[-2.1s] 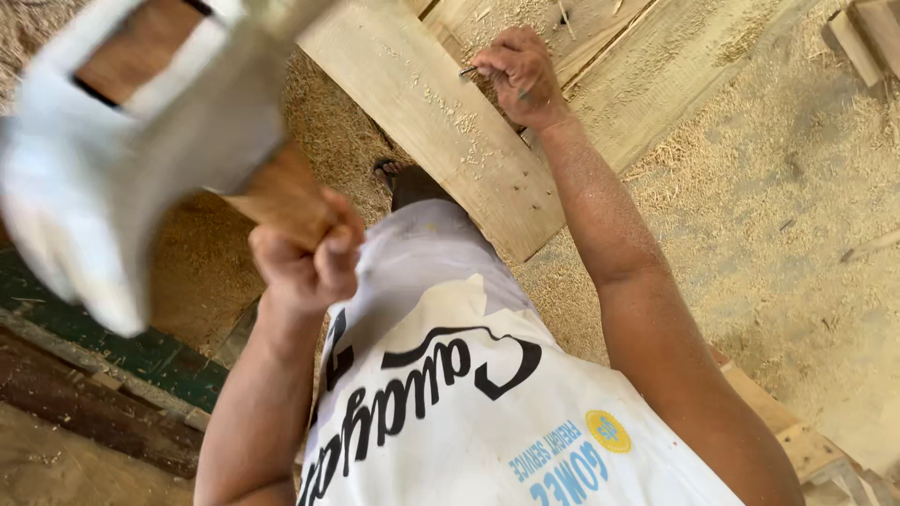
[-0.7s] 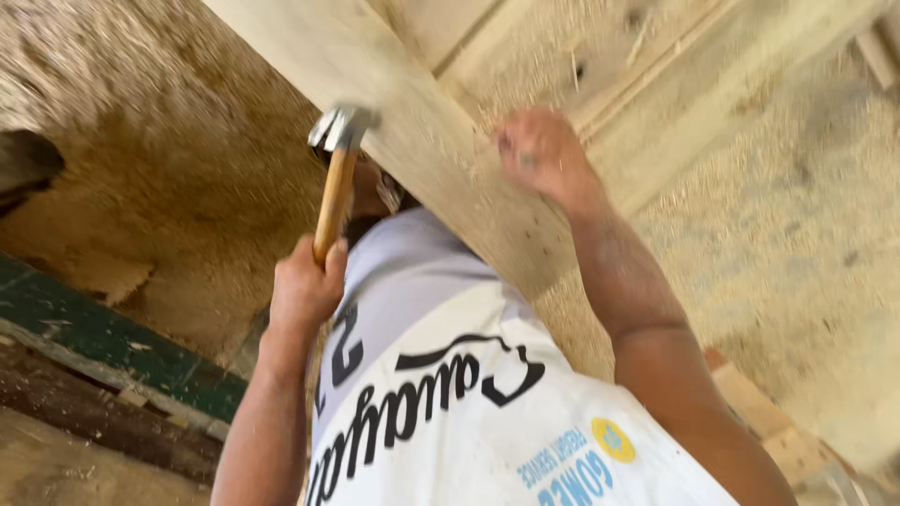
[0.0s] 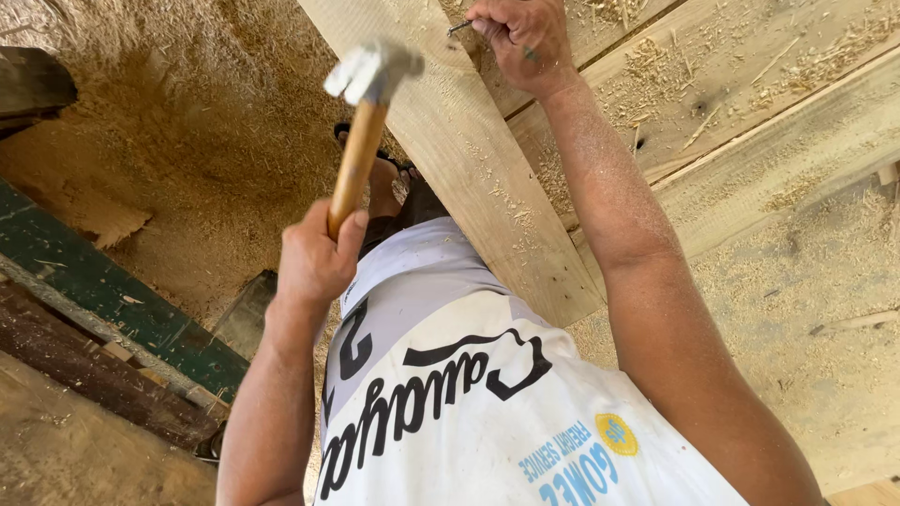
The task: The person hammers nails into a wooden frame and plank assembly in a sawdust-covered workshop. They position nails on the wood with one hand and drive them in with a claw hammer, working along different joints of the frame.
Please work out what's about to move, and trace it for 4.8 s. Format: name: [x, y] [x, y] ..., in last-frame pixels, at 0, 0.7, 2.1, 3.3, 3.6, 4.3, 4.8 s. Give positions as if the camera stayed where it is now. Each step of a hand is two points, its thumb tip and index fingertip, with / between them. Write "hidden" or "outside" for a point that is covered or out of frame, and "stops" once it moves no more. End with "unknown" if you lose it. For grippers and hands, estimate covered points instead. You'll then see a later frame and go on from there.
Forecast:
claw hammer with wooden handle: [360, 148] [350, 97] hidden outside outside outside outside
large steel nail (nail punch): [463, 25] [459, 29] hidden outside outside outside outside
left hand: [360, 215]/[351, 218] [381, 159]/[372, 161] unknown
right hand: [476, 20]/[475, 21] [474, 19]/[474, 25] [465, 12]/[458, 12] outside outside outside outside

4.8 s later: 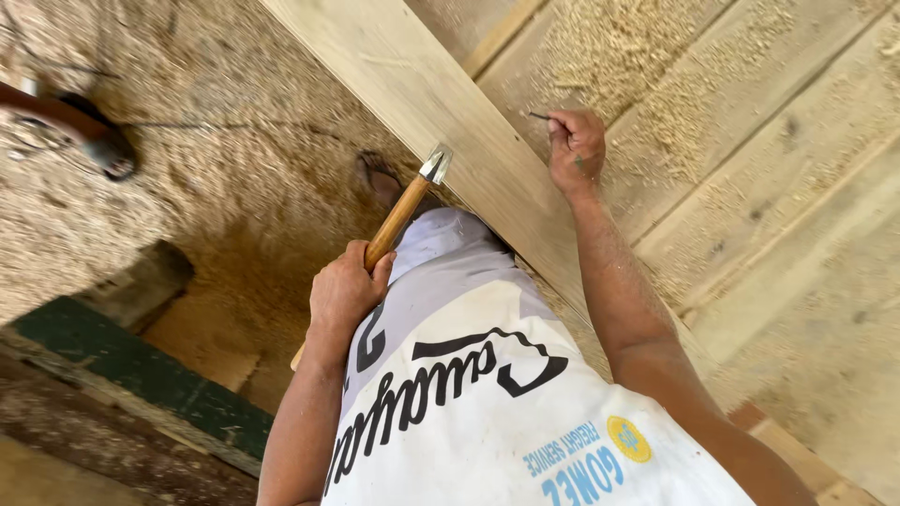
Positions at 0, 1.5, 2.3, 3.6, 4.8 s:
claw hammer with wooden handle: [399, 218] [305, 36] [297, 117] [283, 13] outside
large steel nail (nail punch): [541, 117] [427, 32] outside hidden outside
left hand: [390, 254]/[367, 251] [329, 97]/[320, 105] [303, 164]/[290, 176] [283, 49]/[265, 54] outside
right hand: [553, 119]/[555, 114] [440, 28]/[439, 25] outside outside outside

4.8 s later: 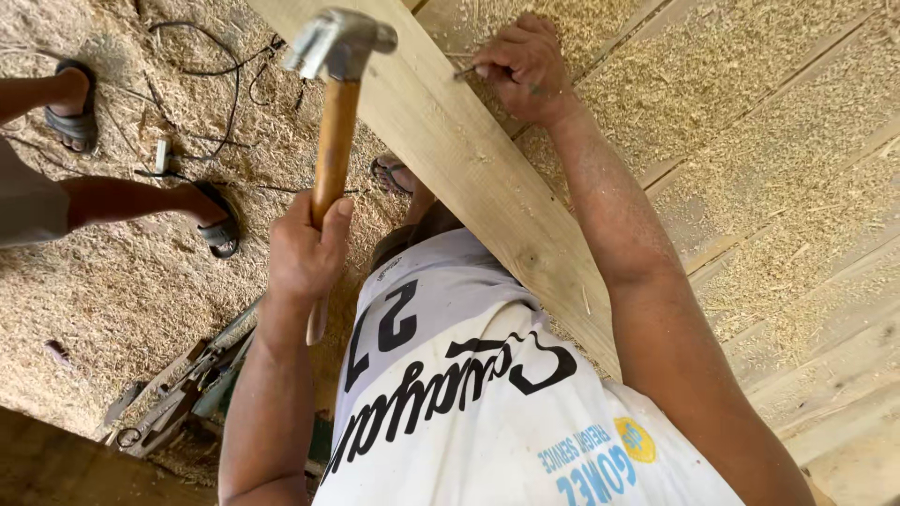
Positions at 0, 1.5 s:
claw hammer with wooden handle: [335, 141] [318, 131]
left hand: [347, 203]/[340, 211] [313, 184]/[301, 196]

